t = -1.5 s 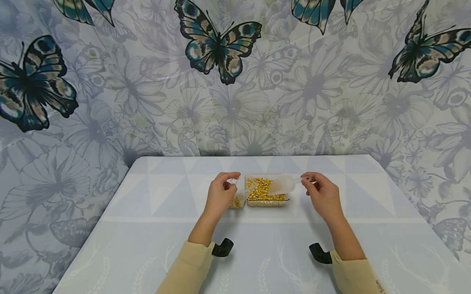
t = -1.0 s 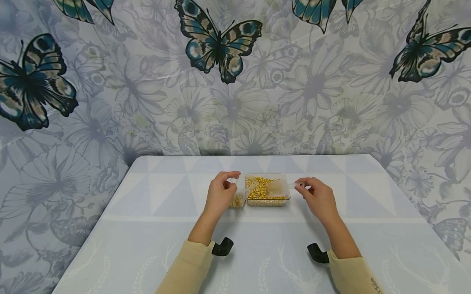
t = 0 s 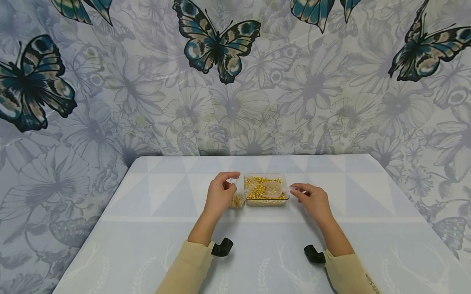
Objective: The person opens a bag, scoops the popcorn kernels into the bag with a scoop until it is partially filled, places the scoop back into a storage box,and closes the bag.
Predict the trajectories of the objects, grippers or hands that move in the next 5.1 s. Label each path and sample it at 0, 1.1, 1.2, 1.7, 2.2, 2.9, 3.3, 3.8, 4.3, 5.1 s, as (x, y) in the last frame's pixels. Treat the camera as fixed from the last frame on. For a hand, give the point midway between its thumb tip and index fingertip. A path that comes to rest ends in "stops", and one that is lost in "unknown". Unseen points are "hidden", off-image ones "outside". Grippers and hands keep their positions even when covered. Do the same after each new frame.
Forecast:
translucent plastic scoop: (276, 190) (275, 187) (275, 187) (277, 182) (281, 177) (275, 177) (270, 178) stops
right hand: (292, 189) (296, 187) (297, 187) (301, 183) (306, 178) (301, 177) (294, 179) (292, 180) (292, 179) (295, 177)

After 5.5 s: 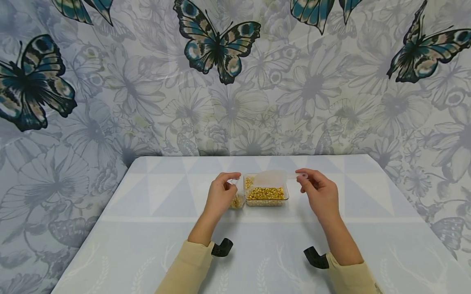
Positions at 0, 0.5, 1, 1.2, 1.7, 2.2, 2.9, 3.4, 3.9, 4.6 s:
translucent plastic scoop: (274, 179) (285, 176) (284, 184) (281, 186) (277, 187) (275, 189) (273, 190) (273, 190) (273, 190) (273, 186)
right hand: (299, 175) (311, 173) (304, 179) (300, 181) (295, 184) (292, 189) (289, 192) (290, 192) (292, 191) (296, 188)

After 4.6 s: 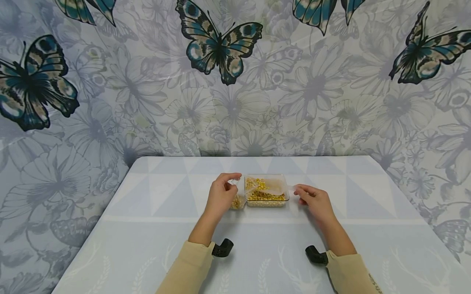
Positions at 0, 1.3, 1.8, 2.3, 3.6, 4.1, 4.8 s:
translucent plastic scoop: (274, 187) (279, 175) (274, 177) stops
right hand: (297, 189) (303, 178) (299, 180) (294, 180) stops

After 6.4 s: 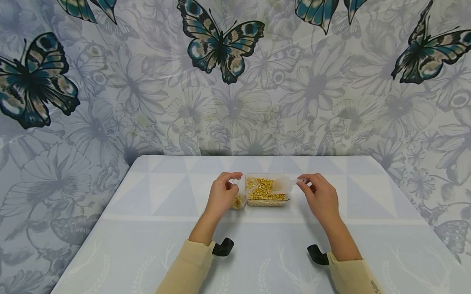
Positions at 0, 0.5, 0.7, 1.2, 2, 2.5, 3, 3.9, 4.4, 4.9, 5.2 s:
translucent plastic scoop: (283, 185) (280, 187) (278, 187) (276, 189) (275, 190) (274, 188) (276, 183) (280, 175) (277, 177) (272, 179) (272, 180)
right hand: (299, 182) (297, 186) (296, 188) (293, 191) (294, 190) (295, 190) (300, 186) (304, 179) (301, 179) (297, 179) (296, 179)

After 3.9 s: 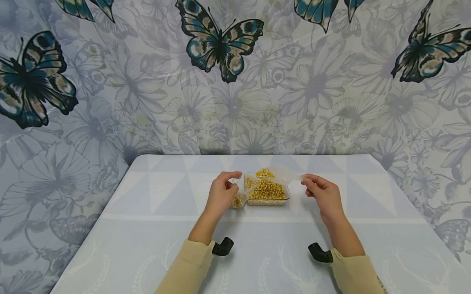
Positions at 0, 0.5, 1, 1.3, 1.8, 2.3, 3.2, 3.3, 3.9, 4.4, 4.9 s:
translucent plastic scoop: (280, 175) (276, 176) (272, 178) (272, 179) (271, 179) (272, 179) (275, 179) (276, 179) (284, 177) (285, 183) (280, 187)

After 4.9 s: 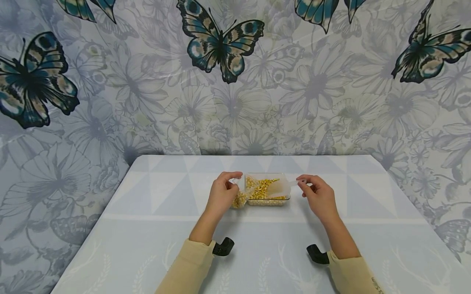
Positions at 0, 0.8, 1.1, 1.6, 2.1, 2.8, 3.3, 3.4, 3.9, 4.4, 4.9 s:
translucent plastic scoop: (280, 187) (275, 189) (274, 190) (274, 190) (274, 190) (273, 188) (275, 182) (276, 181) (281, 177) (278, 177) (275, 178)
right hand: (300, 182) (291, 191) (291, 191) (291, 191) (291, 190) (294, 188) (299, 185) (300, 184) (304, 180) (302, 177) (300, 177)

